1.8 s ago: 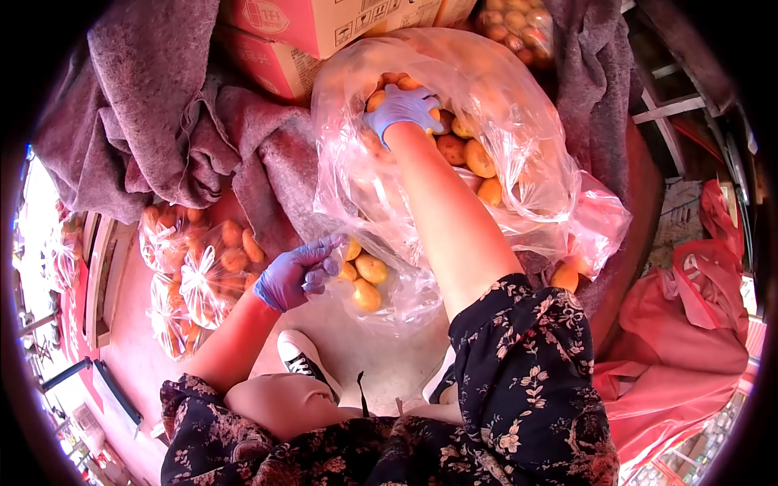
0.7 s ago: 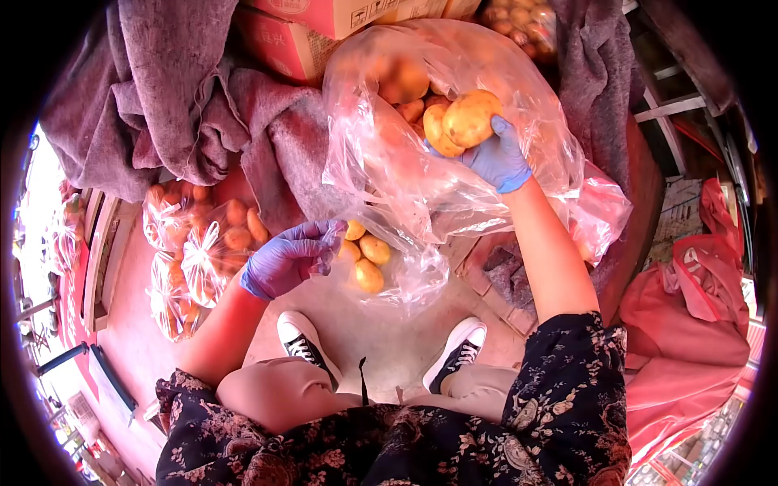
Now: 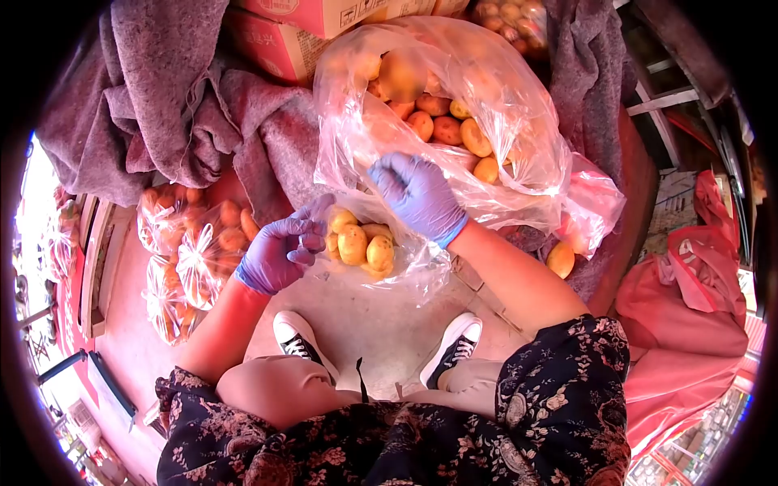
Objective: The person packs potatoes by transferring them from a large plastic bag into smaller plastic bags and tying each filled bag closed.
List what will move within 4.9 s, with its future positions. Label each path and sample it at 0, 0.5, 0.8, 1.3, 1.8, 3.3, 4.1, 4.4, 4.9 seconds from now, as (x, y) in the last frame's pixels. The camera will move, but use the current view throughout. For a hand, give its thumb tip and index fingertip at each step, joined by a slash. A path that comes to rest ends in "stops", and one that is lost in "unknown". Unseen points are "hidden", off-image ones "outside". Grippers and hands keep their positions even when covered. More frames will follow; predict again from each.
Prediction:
small clear plastic bag of potatoes: (371, 249) (377, 245) (381, 243) (369, 251) (378, 238) (403, 257) (390, 266) (398, 261) (398, 265)
handful of yellow potatoes: hidden (377, 124) (379, 117) (368, 256) (368, 246) hidden hidden hidden hidden
small yellow potato: hidden hidden hidden hidden hidden (441, 263) (431, 341) (419, 346) (417, 273)
left hand: (304, 226)/(329, 198) (314, 224)/(338, 200) (319, 224)/(339, 194) (312, 225)/(336, 191) (309, 218)/(333, 190) (380, 194)/(398, 179) (383, 220)/(401, 202) (380, 210)/(402, 197) (380, 219)/(401, 206)
right hand: (382, 173)/(382, 169) (390, 123)/(377, 100) (391, 117)/(388, 96) (358, 248)/(346, 229) (459, 174)/(463, 166) (478, 127)/(483, 109) (404, 274)/(399, 269) (429, 363)/(420, 356) (403, 261)/(394, 268)

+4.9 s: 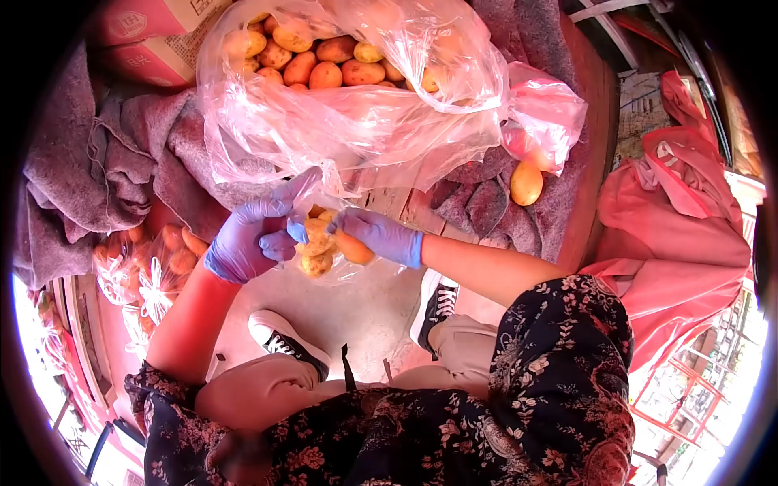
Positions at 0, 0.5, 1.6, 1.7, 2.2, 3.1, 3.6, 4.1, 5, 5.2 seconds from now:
small clear plastic bag of potatoes: (331, 241) (314, 235) (312, 232) (313, 233) (306, 239) (296, 234) (292, 218) (282, 224) (283, 224) (279, 217)
pair of large yellow potatoes: hidden (404, 46) (383, 36) (368, 50) (403, 93) (291, 230) (287, 215) (279, 222) (288, 226) (285, 220)
handful of small potatoes: hidden hidden hidden hidden hidden (313, 73) (284, 59) (293, 77) (262, 215) (260, 211)
left hand: (283, 202)/(311, 175) (242, 198)/(272, 167) (248, 193)/(279, 167) (249, 193)/(280, 166) (231, 204)/(260, 169) (216, 199)/(250, 167) (215, 190)/(250, 161) (205, 208)/(241, 175) (210, 194)/(239, 165) (205, 192)/(237, 163)
right hand: (337, 233)/(334, 241) (411, 28)/(410, 2) (362, 55)/(395, 18) (352, 67)/(380, 24) (394, 53)/(372, 94) (329, 66)/(337, 53) (280, 79)/(280, 47) (295, 82)/(284, 64) (298, 92)/(298, 70) (325, 83)/(315, 54)

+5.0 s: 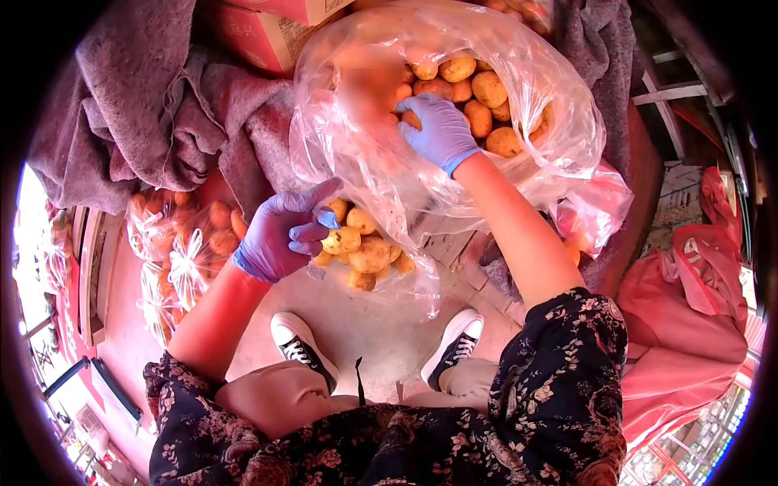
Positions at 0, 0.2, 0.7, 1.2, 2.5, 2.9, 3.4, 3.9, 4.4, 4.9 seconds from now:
small clear plastic bag of potatoes: (367, 250) (365, 243) (362, 227) (365, 244) (329, 296) (281, 319) (280, 295) (250, 285) (102, 372) (68, 311)
pair of large yellow potatoes: (371, 254) (369, 247) (366, 233) hidden hidden hidden hidden hidden hidden hidden
handful of small potatoes: (346, 234) (345, 230) (341, 218) (340, 229) hidden hidden hidden hidden hidden hidden
long yellow potato: (413, 119) (416, 113) (414, 119) (436, 113) (339, 281) hidden hidden hidden hidden hidden
left hand: (304, 199)/(336, 181) (299, 196)/(335, 178) (299, 182)/(339, 171) (291, 194)/(331, 179) (221, 287)/(240, 286) (219, 345)/(241, 315) (217, 299)/(238, 274) (267, 300)/(283, 300) (84, 388)/(118, 338) (38, 319)/(39, 311)
right hand: (400, 127)/(405, 105) (418, 123)/(415, 91) (425, 131)/(418, 104) (436, 121)/(447, 100) (429, 334)/(443, 325) (356, 350)/(366, 335) (361, 328)/(366, 316) (277, 265)/(283, 242) (246, 285)/(261, 281) (124, 301)/(130, 289)

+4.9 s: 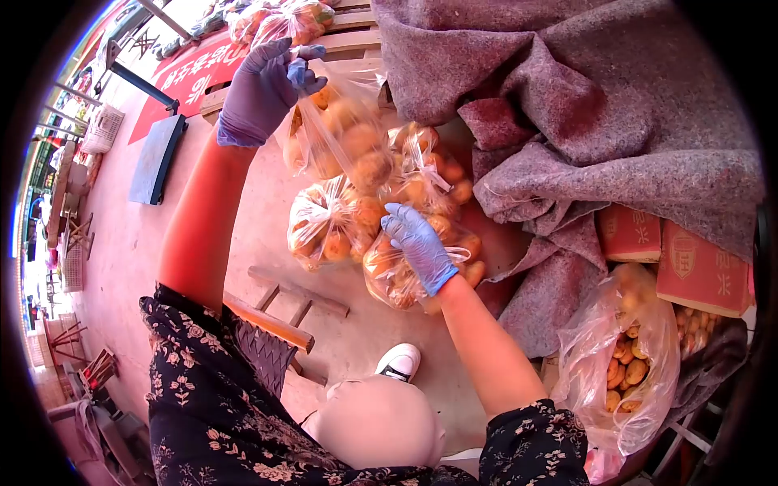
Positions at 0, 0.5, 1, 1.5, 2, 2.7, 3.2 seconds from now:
small clear plastic bag of potatoes: (340, 134) (315, 142) (286, 141) (277, 146) (286, 147) (316, 147) (328, 143)
left hand: (279, 47)/(298, 49) (252, 108)/(259, 107) (268, 151)/(286, 137) (259, 162)/(263, 162) (304, 146)/(312, 149) (300, 169)/(309, 171) (284, 178)/(296, 179)
right hand: (386, 223)/(388, 211) (342, 170)/(340, 166) (287, 162)/(290, 151) (289, 156)/(285, 161) (298, 167)/(298, 160) (325, 212)/(322, 188) (444, 250)/(455, 242)

